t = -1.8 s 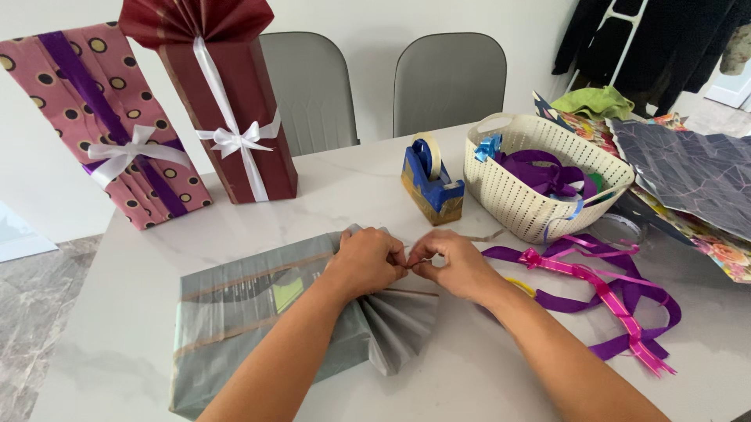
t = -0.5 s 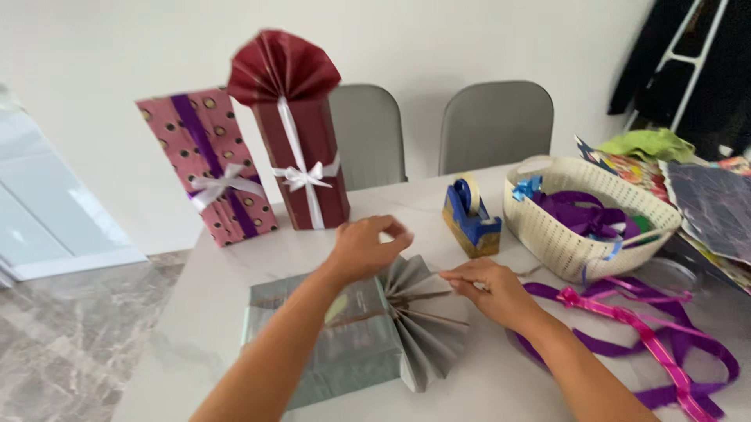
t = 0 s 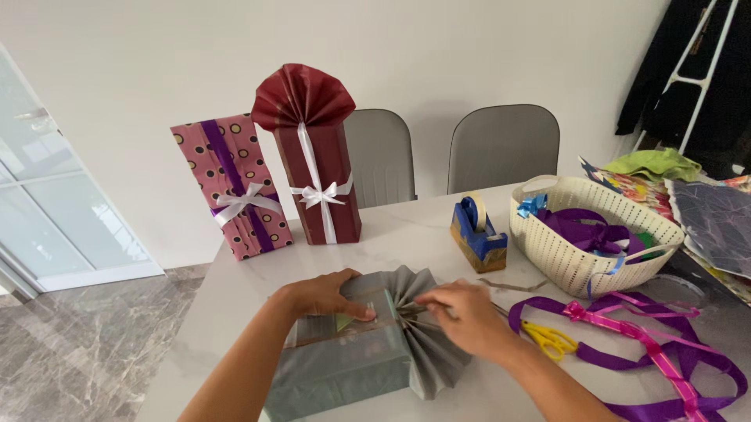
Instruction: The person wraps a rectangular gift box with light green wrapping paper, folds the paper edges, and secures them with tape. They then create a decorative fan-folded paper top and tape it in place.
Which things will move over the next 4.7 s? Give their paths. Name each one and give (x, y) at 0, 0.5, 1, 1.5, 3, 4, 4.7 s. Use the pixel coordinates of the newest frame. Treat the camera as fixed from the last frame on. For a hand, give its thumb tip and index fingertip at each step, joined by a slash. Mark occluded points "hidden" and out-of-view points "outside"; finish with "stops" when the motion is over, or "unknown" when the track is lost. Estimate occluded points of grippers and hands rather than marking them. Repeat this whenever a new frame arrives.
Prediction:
gift box wrapped in grey-green paper with a fan top: (358, 340) (356, 345) (356, 347) (361, 344) (360, 299) (373, 298) (354, 300)
left hand: (370, 321)/(356, 278) (378, 321)/(357, 279) (380, 324)/(359, 281) (379, 317)/(356, 280) (339, 290)/(296, 265) (350, 294)/(333, 262) (398, 310)/(397, 286)
right hand: (433, 309)/(419, 301) (396, 309)/(399, 291) (397, 313)/(397, 293) (444, 281)/(444, 266) (441, 285)/(424, 284) (458, 293)/(453, 288) (412, 294)/(400, 288)

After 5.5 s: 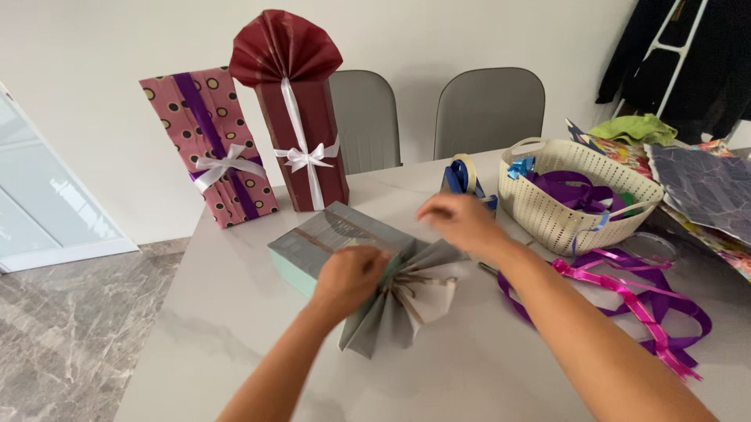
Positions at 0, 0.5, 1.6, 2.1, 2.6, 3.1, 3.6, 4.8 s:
gift box wrapped in grey-green paper with a fan top: (352, 264) (354, 265) (363, 261) (386, 224) (397, 244) (397, 244) (400, 247) (396, 237)
left hand: (383, 258)/(375, 269) (318, 311)/(328, 252) (289, 243)/(280, 247) (336, 252)/(352, 271) (270, 184)/(261, 174) (402, 216)/(375, 156) (397, 201)/(375, 171) (387, 203)/(397, 195)
right hand: (429, 219)/(423, 217) (439, 262)/(432, 250) (426, 265)/(415, 253) (450, 207)/(452, 192) (468, 196)/(489, 165) (416, 151)/(401, 136) (400, 153)/(392, 154) (421, 204)/(412, 198)

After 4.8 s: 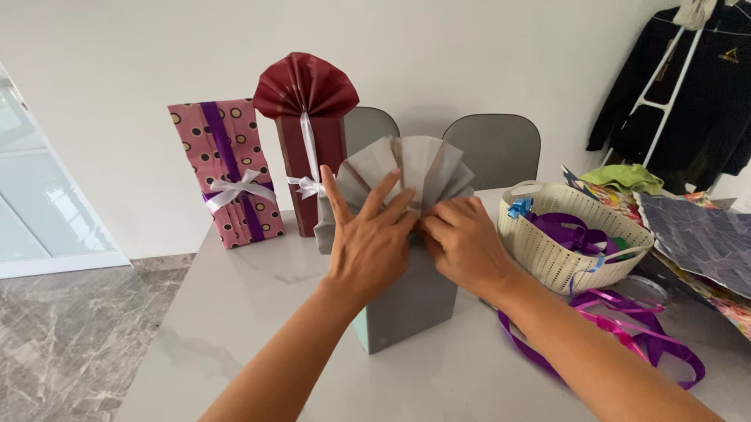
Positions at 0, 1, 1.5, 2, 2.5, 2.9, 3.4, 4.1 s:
right hand: (428, 234)/(420, 228) (431, 245)/(420, 236) (430, 250)/(422, 237) (431, 251)/(424, 235) (428, 251)/(423, 232) (428, 251)/(422, 234) (429, 236)/(422, 224) (425, 236)/(419, 223)

